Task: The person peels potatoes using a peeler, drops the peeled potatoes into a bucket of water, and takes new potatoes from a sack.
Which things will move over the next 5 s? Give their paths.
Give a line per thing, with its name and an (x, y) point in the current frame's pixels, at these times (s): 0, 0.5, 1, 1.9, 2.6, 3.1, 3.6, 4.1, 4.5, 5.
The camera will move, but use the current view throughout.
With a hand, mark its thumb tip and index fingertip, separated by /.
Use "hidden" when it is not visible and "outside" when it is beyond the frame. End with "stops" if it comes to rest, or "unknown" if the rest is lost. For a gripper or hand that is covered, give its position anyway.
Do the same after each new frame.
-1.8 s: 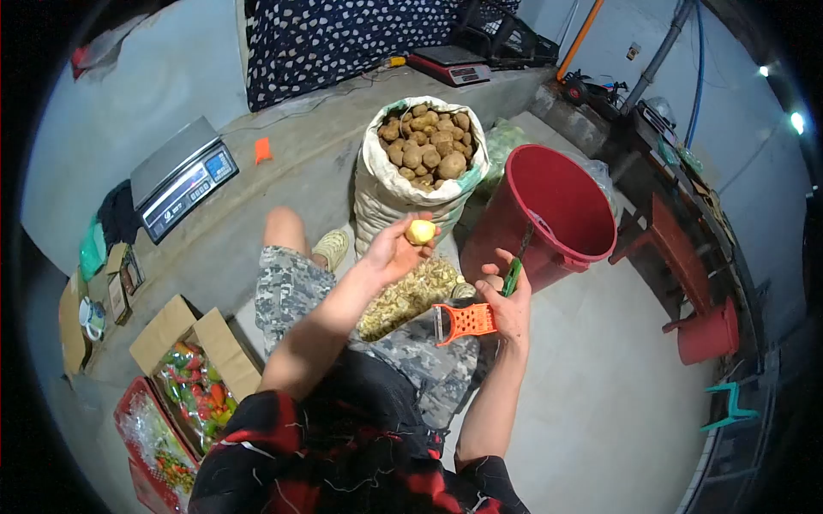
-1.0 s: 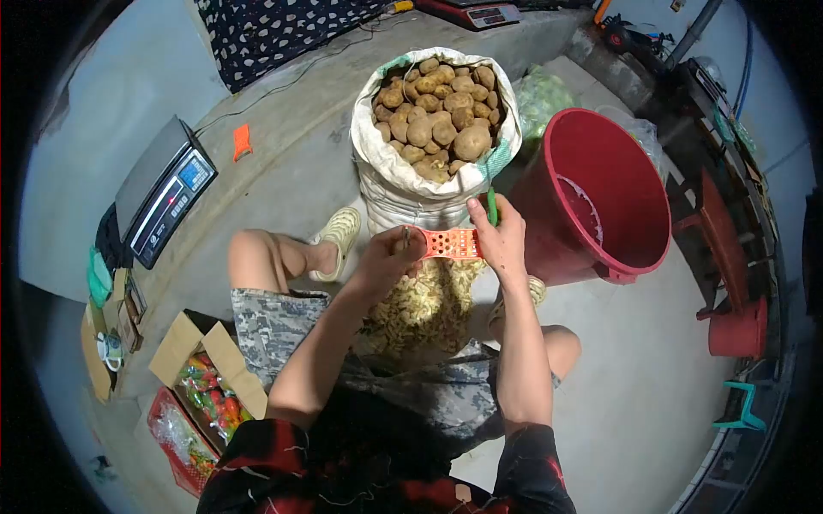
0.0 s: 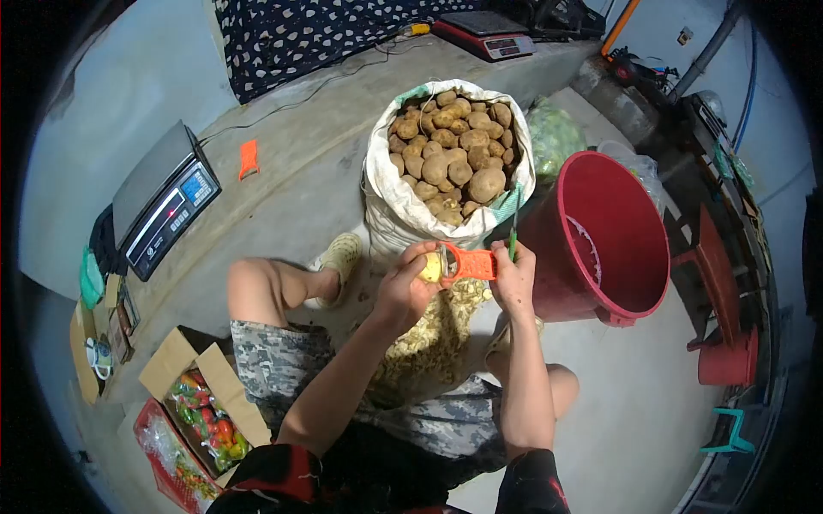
small peeled yellow potato: (431, 267) (438, 272) (448, 277) (426, 268) (445, 271) (452, 275) (519, 307) (610, 244) (610, 244) hidden
orange peeler with grater handle: (469, 263) (478, 276) (479, 280) (482, 281) (498, 266) (502, 273) (602, 292) (540, 289) (474, 277) (429, 192)
green-handled knife: (513, 234) (520, 244) (517, 252) (519, 247) (541, 242) (546, 243) (640, 287) (577, 260) (516, 253) (469, 275)
left hand: (418, 252)/(437, 244) (416, 253)/(442, 252) (433, 273)/(439, 267) (406, 249)/(430, 259) (416, 248)/(437, 262) (412, 247)/(444, 261) (521, 283)/(511, 296) (539, 253)/(527, 253) (468, 297)/(467, 273) (435, 191)/(451, 182)
right hand: (494, 242)/(492, 252) (501, 243)/(497, 261) (497, 244)/(495, 268) (501, 242)/(500, 264) (522, 241)/(520, 241) (533, 232)/(535, 251) (632, 264)/(621, 285) (573, 264)/(575, 266) (509, 244)/(517, 240) (469, 246)/(459, 244)

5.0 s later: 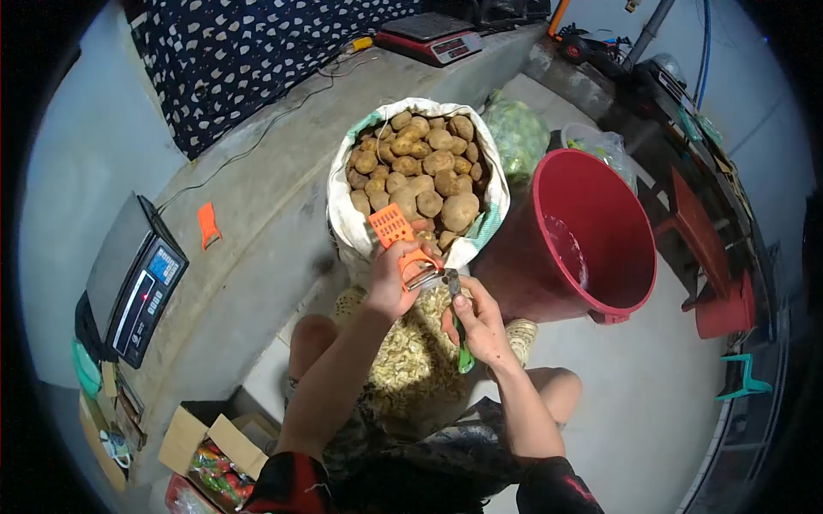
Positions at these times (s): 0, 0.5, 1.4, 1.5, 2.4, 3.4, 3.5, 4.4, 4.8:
green-handled knife: (460, 325) (450, 278) (445, 277) (445, 275) (444, 274) (441, 276) (428, 287) (443, 272) (439, 277)
left hand: (409, 243)/(424, 228) (402, 239)/(415, 237) (395, 241)/(406, 238) stops
right hand: (456, 297)/(445, 294) (444, 281)/(444, 295) (446, 278)/(451, 284) (446, 279)/(450, 284) (447, 277)/(451, 283) (443, 279)/(446, 284) (430, 292)/(435, 298) (449, 272)/(452, 278) (440, 282)/(442, 286)

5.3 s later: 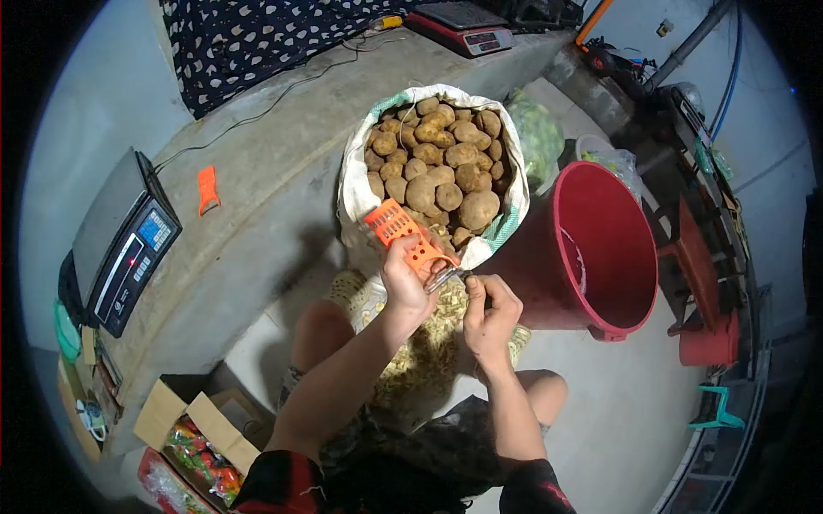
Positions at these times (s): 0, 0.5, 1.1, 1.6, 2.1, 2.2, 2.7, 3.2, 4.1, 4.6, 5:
green-handled knife: (465, 276) (463, 275) (443, 291) (465, 280) (465, 277) (463, 276) (462, 277) (450, 279) (450, 279) (448, 280) (440, 283)
left hand: (411, 236)/(423, 234) (411, 235)/(422, 233) (410, 236)/(420, 233) (423, 226)/(416, 213) (411, 234)/(436, 203) (408, 236)/(435, 205) (404, 238)/(431, 214) (399, 236)/(427, 214) (397, 237)/(423, 215) stops
right hand: (471, 280)/(472, 286) (470, 278)/(472, 285) (449, 295)/(451, 298) (469, 279)/(471, 289) (469, 279)/(469, 290) (466, 278)/(467, 288) (468, 279)/(469, 287) (463, 281)/(464, 290) (459, 282)/(461, 291) (458, 285)/(460, 294) (447, 289)/(448, 295)

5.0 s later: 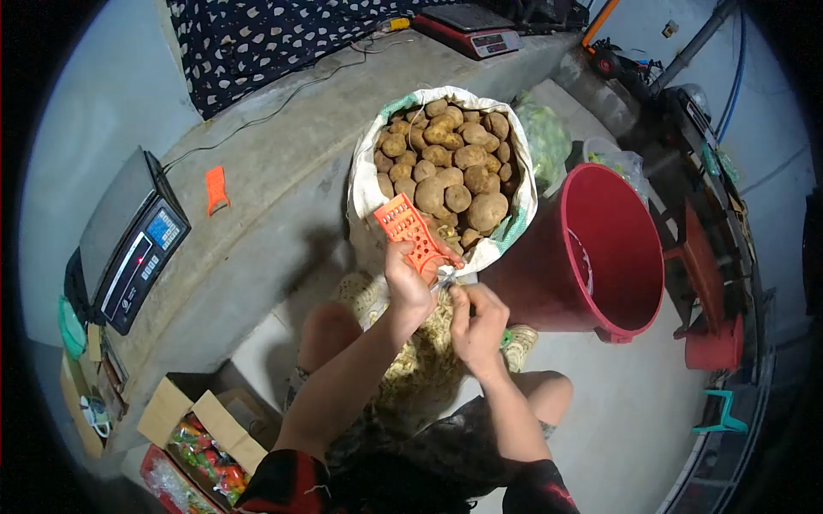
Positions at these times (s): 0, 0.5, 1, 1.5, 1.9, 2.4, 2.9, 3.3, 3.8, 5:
green-handled knife: (449, 284) (463, 276) (467, 274) (460, 277) (466, 279) (467, 278) (462, 282) (452, 288) (467, 277) (463, 279)
left hand: (405, 239)/(429, 220) (404, 238)/(428, 219) (405, 238)/(429, 218) (403, 240)/(427, 221) (422, 229)/(418, 212) (411, 235)/(443, 213) (416, 245)/(442, 222) (416, 244)/(441, 222) (419, 248)/(441, 224) (404, 231)/(436, 207)
right hand: (456, 290)/(457, 296) (467, 284)/(467, 289) (474, 278)/(474, 284) (468, 286)/(465, 292) (472, 280)/(472, 291) (473, 279)/(473, 291) (469, 283)/(471, 292) (460, 293)/(460, 300) (476, 279)/(476, 285) (468, 279)/(470, 294)

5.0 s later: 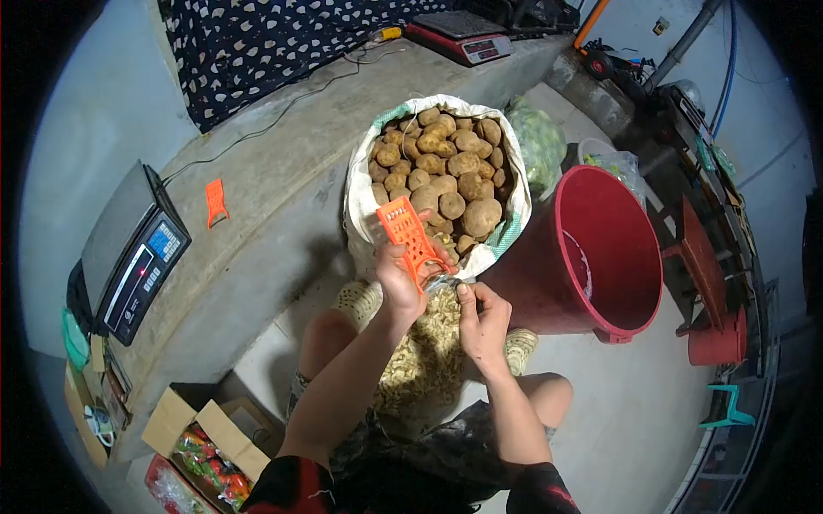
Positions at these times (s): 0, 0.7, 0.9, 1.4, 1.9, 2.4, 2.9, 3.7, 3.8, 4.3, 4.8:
orange peeler with grater handle: (413, 239) (418, 239) (416, 240) (405, 239) (430, 251) (497, 310) (501, 314) (484, 305) (478, 310) (492, 300) (495, 308)
green-handled knife: (458, 284) (457, 284) (454, 283) (462, 281) (547, 324) (539, 296) (525, 282) (522, 270) (515, 269) (526, 263) (531, 268)
brown-skinned potato: hidden hidden hidden hidden hidden hidden hidden (460, 312) (458, 316) (455, 321) (461, 328)
left hand: (398, 239)/(429, 214) (407, 252)/(431, 225) (407, 252)/(432, 226) (394, 247)/(423, 222) (418, 246)/(441, 244) (483, 280)/(487, 277) (398, 160)/(396, 139) (460, 332)/(465, 295) (459, 332)/(459, 295) (449, 346)/(459, 305) (451, 348)/(460, 309)
right hand: (462, 284)/(465, 299) (463, 286)/(466, 300) (461, 286)/(461, 297) (470, 283)/(471, 292) (540, 334)/(543, 332) (520, 304)/(520, 291) (519, 285)/(525, 298) (517, 264)/(516, 281) (511, 266)/(511, 279) (520, 267)/(518, 273) (523, 270)/(523, 268)

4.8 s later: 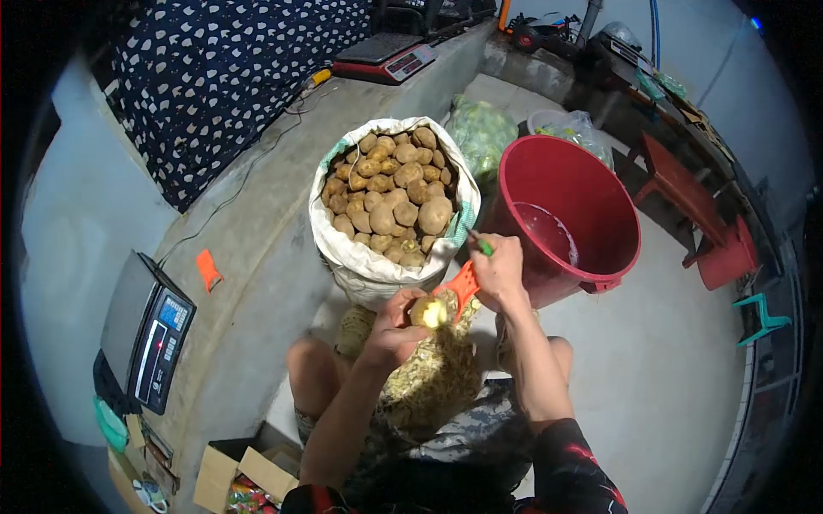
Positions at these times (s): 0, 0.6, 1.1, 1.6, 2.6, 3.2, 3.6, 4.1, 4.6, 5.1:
orange peeler with grater handle: (458, 288) (453, 299) (464, 281) (453, 292) (456, 299) (450, 300) (451, 303) (463, 283) (455, 299) (457, 295)

